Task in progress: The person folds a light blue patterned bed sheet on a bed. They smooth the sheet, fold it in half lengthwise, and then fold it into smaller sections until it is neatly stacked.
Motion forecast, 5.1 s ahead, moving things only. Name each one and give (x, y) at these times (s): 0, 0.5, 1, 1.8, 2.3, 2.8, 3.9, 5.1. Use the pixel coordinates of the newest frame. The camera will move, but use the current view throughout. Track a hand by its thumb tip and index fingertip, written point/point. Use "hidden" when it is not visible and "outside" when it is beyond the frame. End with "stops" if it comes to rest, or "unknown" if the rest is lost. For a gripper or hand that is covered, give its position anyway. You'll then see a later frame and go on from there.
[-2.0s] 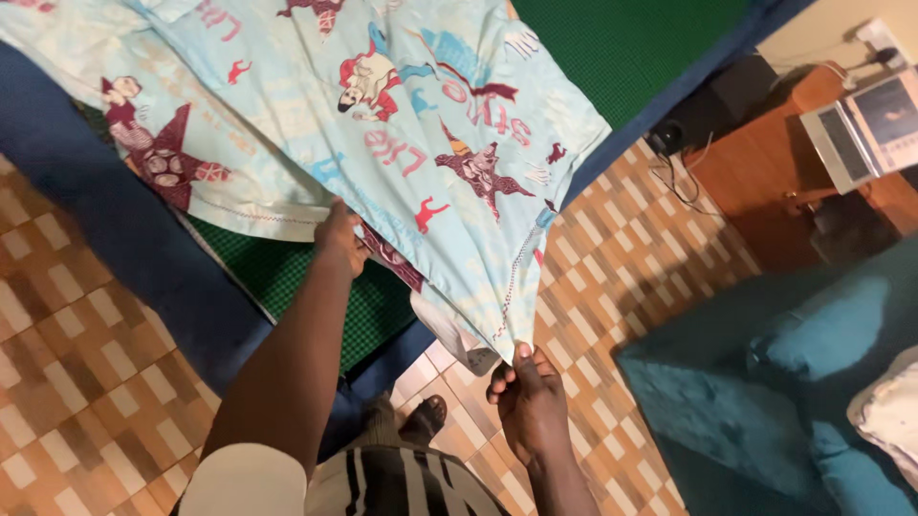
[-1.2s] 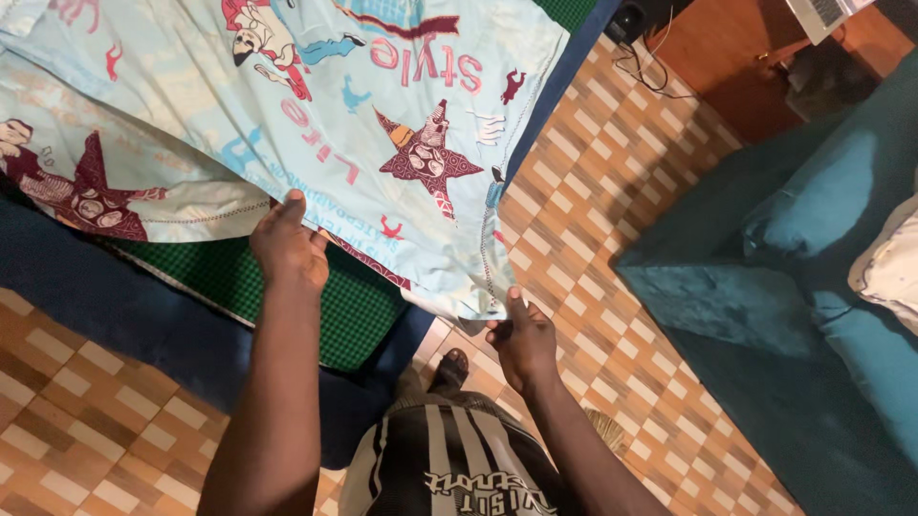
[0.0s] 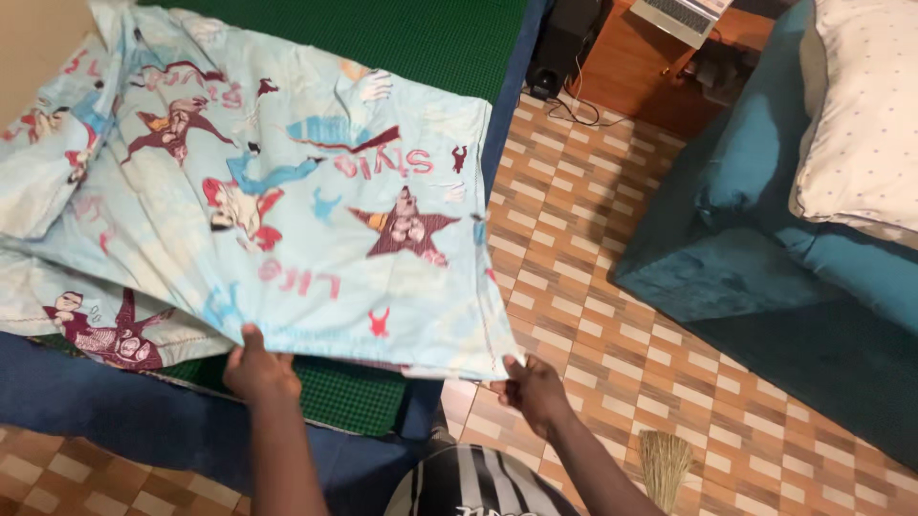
light blue patterned bed sheet: (237, 193) (247, 209) (230, 192) (195, 185) (177, 173) (125, 179) (137, 169) (80, 154)
left hand: (250, 325)/(254, 323) (270, 344)/(267, 339) (271, 332)/(270, 323) (164, 322)/(168, 322) (164, 317)/(177, 317) (170, 354)/(188, 357) (65, 279)/(84, 279) (16, 260)/(49, 252)
right hand: (510, 357)/(503, 364) (502, 388)/(493, 395) (495, 370)/(488, 379) (507, 444)/(495, 444) (306, 415)/(294, 420) (201, 347)/(159, 356) (225, 343)/(199, 343) (108, 286)/(81, 291)

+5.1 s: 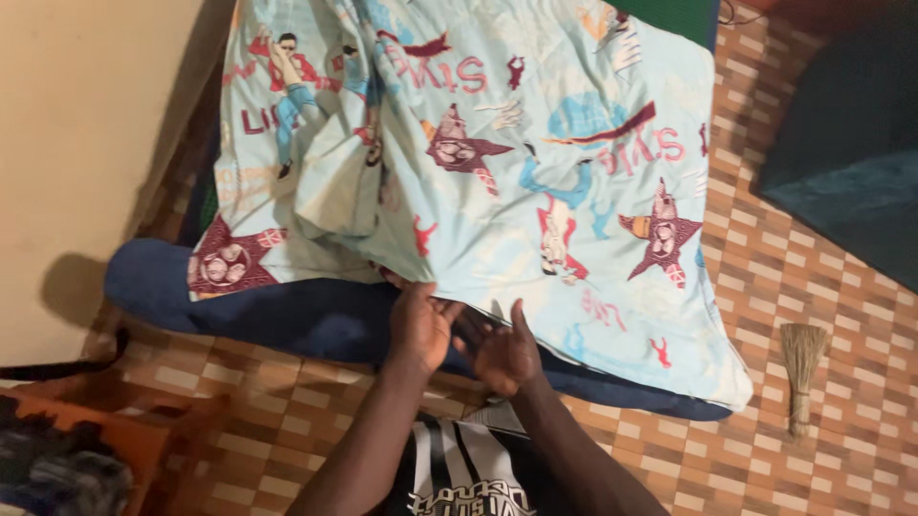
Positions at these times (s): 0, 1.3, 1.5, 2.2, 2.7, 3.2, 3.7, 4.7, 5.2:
light blue patterned bed sheet: (459, 165) (437, 157) (428, 156) (395, 149) (406, 159) (355, 145) (334, 139) (353, 120) (394, 125)
left hand: (430, 281)/(436, 265) (285, 224)/(283, 216) (303, 218)/(297, 206) (287, 216)/(304, 208) (182, 193)/(197, 188) (197, 189)/(203, 181) (164, 192)/(189, 187) (92, 171)/(90, 156) (93, 169)/(98, 162)
right hand: (521, 302)/(484, 303) (502, 281)/(479, 285) (434, 274)/(406, 284) (377, 250)/(374, 245) (383, 286)/(376, 287) (257, 202)/(221, 222) (256, 242)/(243, 254) (330, 268)/(323, 275) (415, 274)/(403, 280)

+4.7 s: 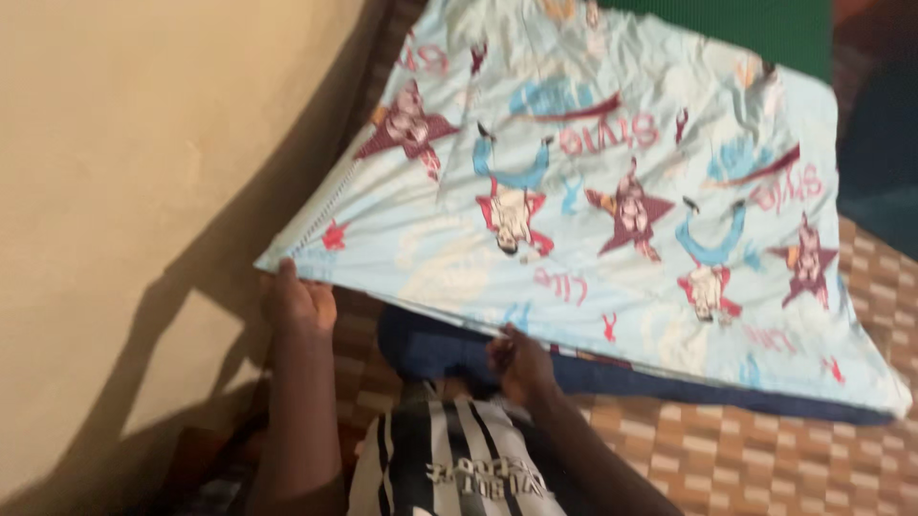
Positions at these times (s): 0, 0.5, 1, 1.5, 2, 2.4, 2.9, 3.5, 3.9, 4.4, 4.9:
light blue patterned bed sheet: (610, 208) (617, 198) (632, 219) (615, 201) (586, 219) (539, 220) (539, 220) (539, 220) (539, 220) (476, 269) (510, 262)
left hand: (292, 263)/(281, 246) (287, 259)/(283, 249) (282, 267)/(280, 253) (257, 297)/(246, 289) (250, 347)/(246, 345) (252, 246)/(255, 243) (277, 173)/(286, 174) (314, 140)/(316, 145) (338, 124)/(344, 133) (298, 111)/(294, 116) (400, 99)/(394, 97)
right hand: (513, 330)/(509, 339) (576, 321)/(568, 330) (609, 307)/(603, 302) (614, 326)/(614, 317) (523, 376)/(527, 388) (412, 354)/(420, 361) (409, 275)/(410, 279) (334, 159)/(331, 162) (321, 170)/(319, 180) (320, 176)/(318, 189) (327, 200)/(323, 211)

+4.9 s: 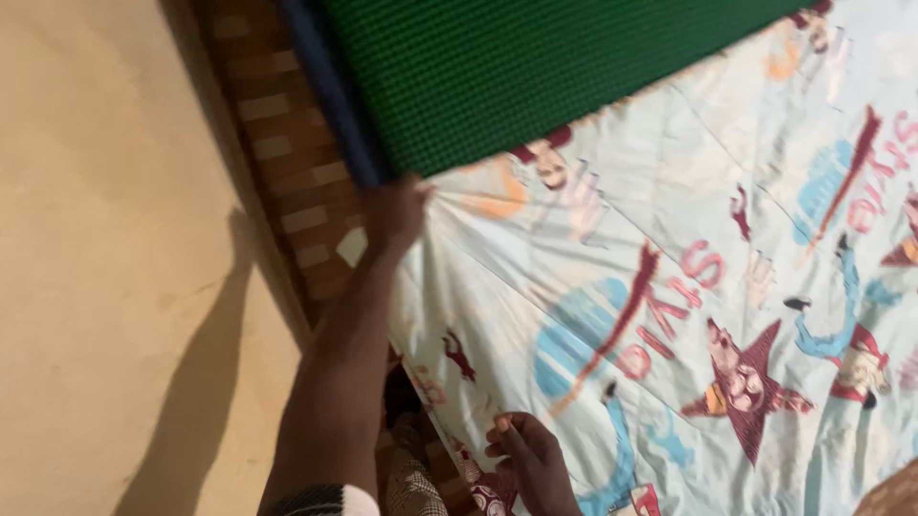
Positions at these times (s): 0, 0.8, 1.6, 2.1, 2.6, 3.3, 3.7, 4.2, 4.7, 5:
light blue patterned bed sheet: (696, 308) (654, 272) (654, 272) (654, 272) (654, 272) (654, 272) (654, 272) (696, 267) (758, 222) (789, 234)
left hand: (430, 194)/(414, 192) (560, 502)/(551, 464) outside/(564, 491) (706, 484)/(682, 463) (792, 435)/(761, 419) (785, 336)/(742, 321) (843, 346)/(813, 332) (841, 332)/(829, 332) (821, 317)/(792, 309) (841, 335)/(821, 345)
right hand: (505, 424)/(496, 427) outside outside outside outside outside outside outside outside outside

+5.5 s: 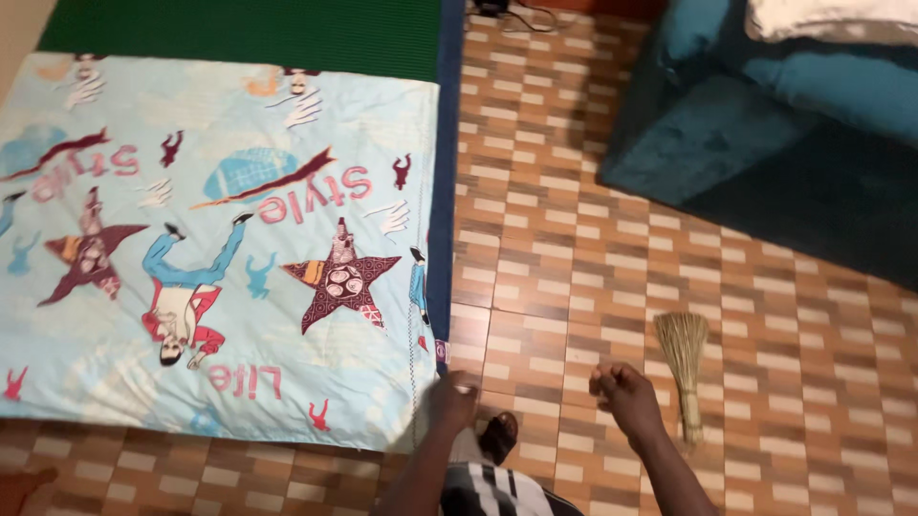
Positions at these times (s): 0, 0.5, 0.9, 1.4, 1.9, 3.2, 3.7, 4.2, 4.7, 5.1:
light blue patterned bed sheet: (194, 251) (194, 251) (194, 251) (194, 251) (264, 294) (260, 322) (230, 310) (208, 312) (226, 324) (217, 323)
left hand: (474, 391)/(459, 376) (423, 297)/(420, 297) (377, 222)/(378, 225) (393, 234)/(391, 241) (436, 207)/(436, 217) (389, 288)/(388, 281) (367, 280)/(370, 274) (361, 294)/(361, 298) (372, 425)/(377, 423) (380, 406)/(389, 417)
right hand: (596, 371)/(594, 380) (518, 269)/(511, 268) (487, 155)/(488, 160) (440, 125)/(439, 128) (419, 131)/(419, 135) (351, 72)/(356, 67) (354, 70)/(361, 62) (361, 69)/(369, 62) (345, 64)/(356, 56) (346, 53)/(344, 57)

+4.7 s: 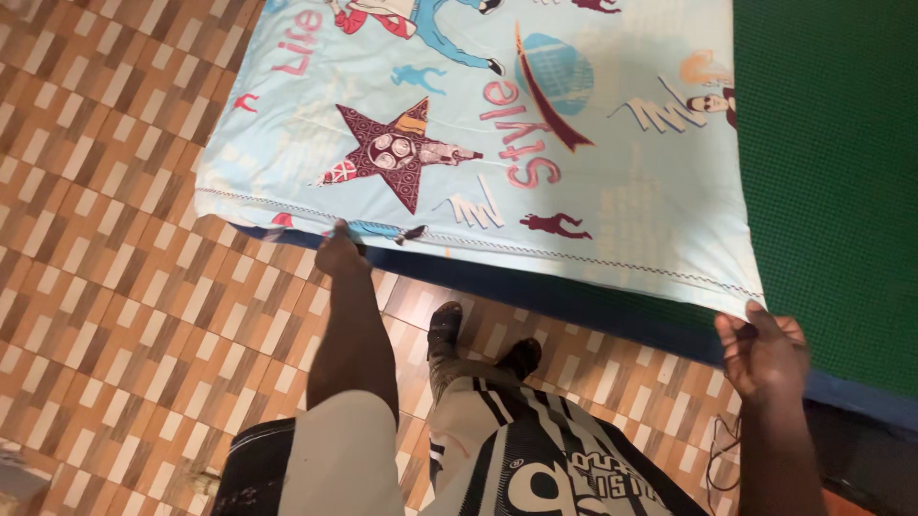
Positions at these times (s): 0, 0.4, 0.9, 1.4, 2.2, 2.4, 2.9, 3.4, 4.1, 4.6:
light blue patterned bed sheet: (480, 115) (483, 106) (546, 79) (572, 105) (506, 62) (501, 76) (491, 121) (508, 120) (462, 45) (574, 77)
left hand: (342, 222)/(344, 228) (363, 235)/(349, 241) (388, 264)/(388, 259) (569, 301)/(564, 285) (508, 274)/(508, 279) (437, 260)/(435, 268) (278, 258)/(280, 263) (269, 252)/(259, 247) (231, 112)/(236, 122) (276, 82)/(285, 95)
right hand: (754, 306)/(763, 324) (771, 312)/(764, 307) (746, 398)/(752, 398) (694, 374)/(686, 374) (556, 305)/(550, 295) (553, 300)/(548, 292) (459, 314)/(454, 313) (348, 247)/(357, 244) (411, 235)/(406, 246) (541, 210)/(528, 217)

